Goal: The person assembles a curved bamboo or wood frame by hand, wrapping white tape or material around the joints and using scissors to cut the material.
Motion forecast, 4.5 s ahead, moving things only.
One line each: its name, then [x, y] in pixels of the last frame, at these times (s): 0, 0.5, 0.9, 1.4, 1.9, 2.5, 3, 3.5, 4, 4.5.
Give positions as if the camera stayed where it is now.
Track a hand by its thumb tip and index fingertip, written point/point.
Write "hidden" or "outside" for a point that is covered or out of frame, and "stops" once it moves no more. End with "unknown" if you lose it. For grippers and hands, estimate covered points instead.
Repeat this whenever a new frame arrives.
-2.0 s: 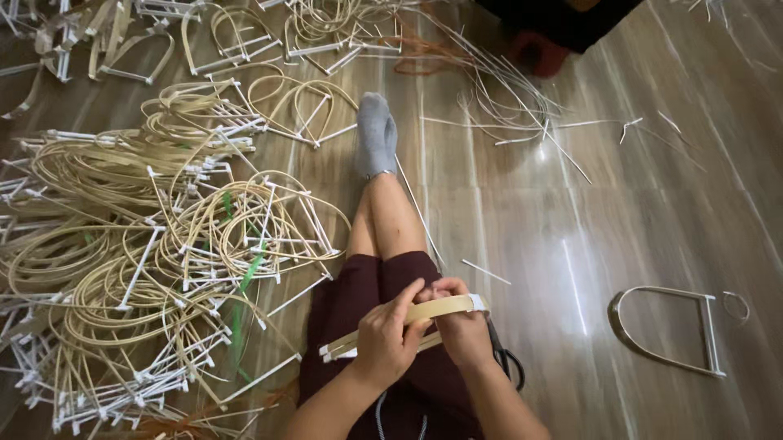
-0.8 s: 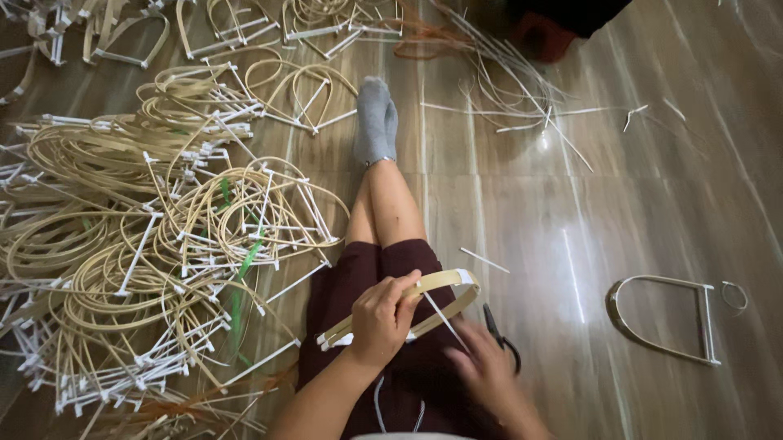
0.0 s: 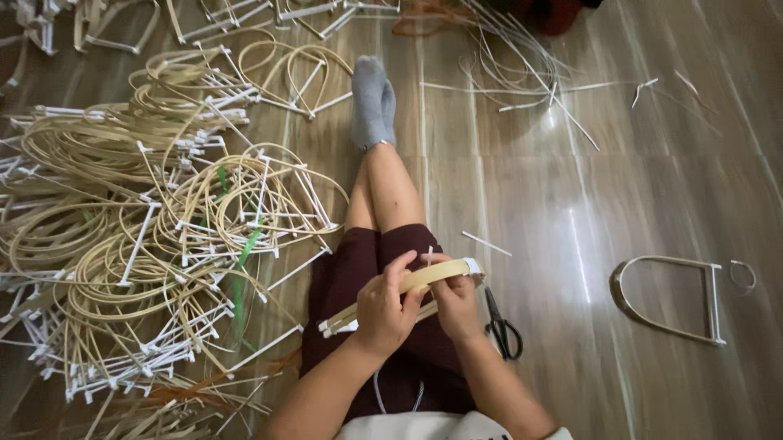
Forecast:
curved bamboo frame with white crossbars: [404, 295] [402, 294] [408, 299] [407, 302] [397, 300] [404, 298] [397, 294] [396, 288] [405, 297] [390, 281]
long white binding strip: [431, 257] [432, 280] [442, 269] [496, 353] [418, 285] [441, 266] [484, 287] [433, 271] [440, 294] [505, 309]
left hand: [423, 284]/[410, 254] [420, 283]/[425, 264] [434, 294]/[437, 276] [433, 298]/[434, 277] [408, 281]/[407, 264] [438, 290]/[433, 273] [418, 280]/[413, 262] [412, 272]/[408, 255] [446, 292]/[434, 273] [394, 253]/[384, 243]
right hand: [432, 275]/[425, 264] [436, 290]/[430, 291] [438, 241]/[433, 244] [419, 255]/[419, 264] [414, 307]/[425, 276] [437, 237]/[430, 247] [528, 231]/[496, 234] [418, 287]/[412, 278] [434, 247]/[432, 258] [550, 364]/[525, 368]

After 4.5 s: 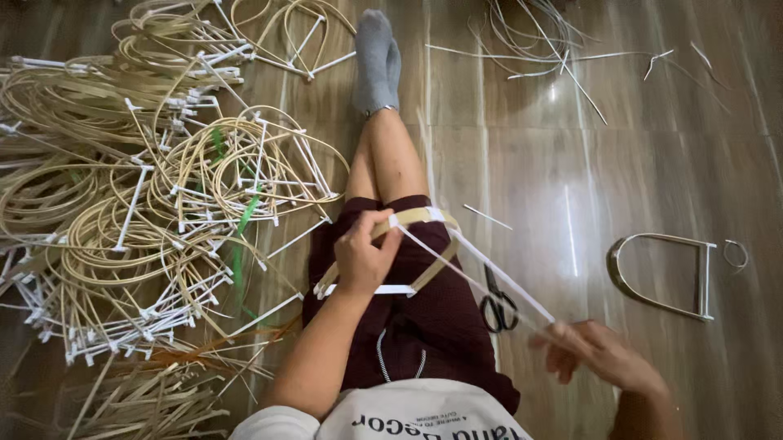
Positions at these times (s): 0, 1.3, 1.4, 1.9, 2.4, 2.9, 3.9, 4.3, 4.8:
curved bamboo frame with white crossbars: [391, 253] [388, 261] [390, 265] [368, 252] [406, 262] [412, 268] [277, 258] [404, 291] [466, 331]
long white binding strip: [508, 284] [472, 300] [440, 305] [467, 270] [535, 331] [450, 241] [543, 286] [514, 295] [472, 290]
left hand: [397, 224]/[387, 213] [412, 230]/[407, 216] [422, 241]/[415, 227] [358, 211]/[349, 201] [435, 253]/[431, 234] [453, 276]/[444, 249] [255, 205]/[260, 201] [368, 229]/[380, 228] [411, 236]/[429, 249]
right hand: [551, 339]/[524, 342] [448, 281]/[454, 244] [430, 277]/[436, 246] [534, 303]/[541, 272] [434, 282]/[432, 263] [451, 218]/[442, 225] [543, 257]/[540, 263] [555, 223]/[550, 223] [446, 245]/[449, 237]

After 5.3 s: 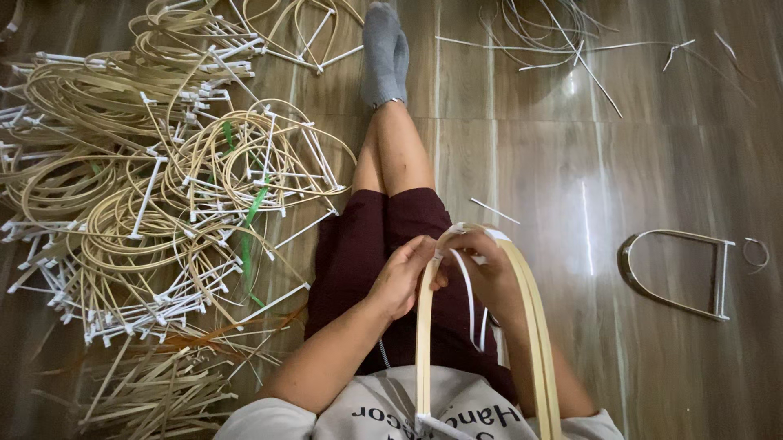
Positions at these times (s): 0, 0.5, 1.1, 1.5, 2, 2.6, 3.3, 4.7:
curved bamboo frame with white crossbars: [480, 336] [479, 337] [476, 337] [474, 332] [483, 339] [483, 341] [490, 343] [313, 314]
long white binding strip: [470, 293] [494, 282] [457, 311] [477, 311] [471, 320] [449, 298] [456, 278] [432, 247]
left hand: [426, 239]/[441, 252] [426, 239]/[447, 242] [427, 244]/[452, 252] [426, 240]/[454, 253] [430, 242]/[459, 249] [430, 242]/[456, 251] [429, 243]/[453, 251] [340, 209]/[351, 194]
right hand: [447, 256]/[449, 248] [460, 256]/[456, 257] [437, 273]/[436, 287] [481, 322]/[487, 328] [498, 312]/[490, 304] [456, 321]/[446, 298] [467, 311]/[464, 320] [486, 316]/[497, 312]

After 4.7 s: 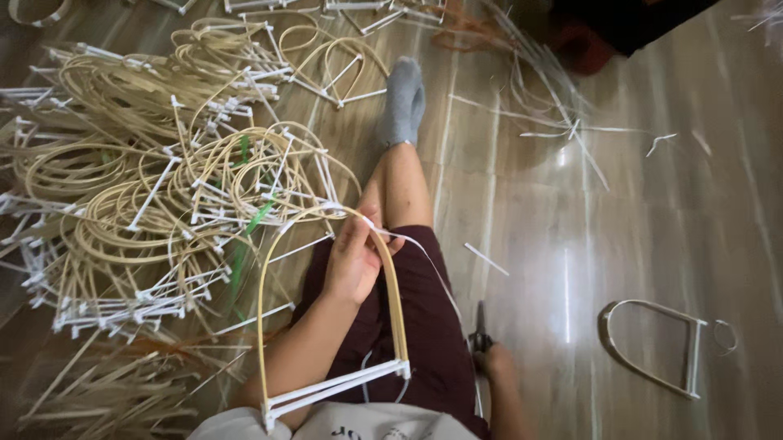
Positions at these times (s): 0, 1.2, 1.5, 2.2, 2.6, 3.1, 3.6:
curved bamboo frame with white crossbars: [332, 312] [348, 312] [345, 309] [380, 313] [638, 301] [621, 280] [600, 253]
long white binding strip: [438, 271] [441, 259] [448, 277] [448, 277] [444, 264] [423, 298] [418, 310]
black scissors: [481, 339] [429, 283] [471, 292] [507, 318] stops
left hand: [359, 223]/[371, 210] [400, 234]/[409, 216] [396, 233]/[404, 217] [417, 234]/[415, 220] [406, 245]/[412, 238] [402, 252]/[401, 254] [320, 212]/[318, 195]
right hand: [474, 353]/[484, 351] [419, 302]/[418, 296] [462, 299]/[455, 302] [426, 327]/[418, 315] [533, 337]/[541, 328] [422, 310]/[418, 292] [421, 319]/[423, 294]

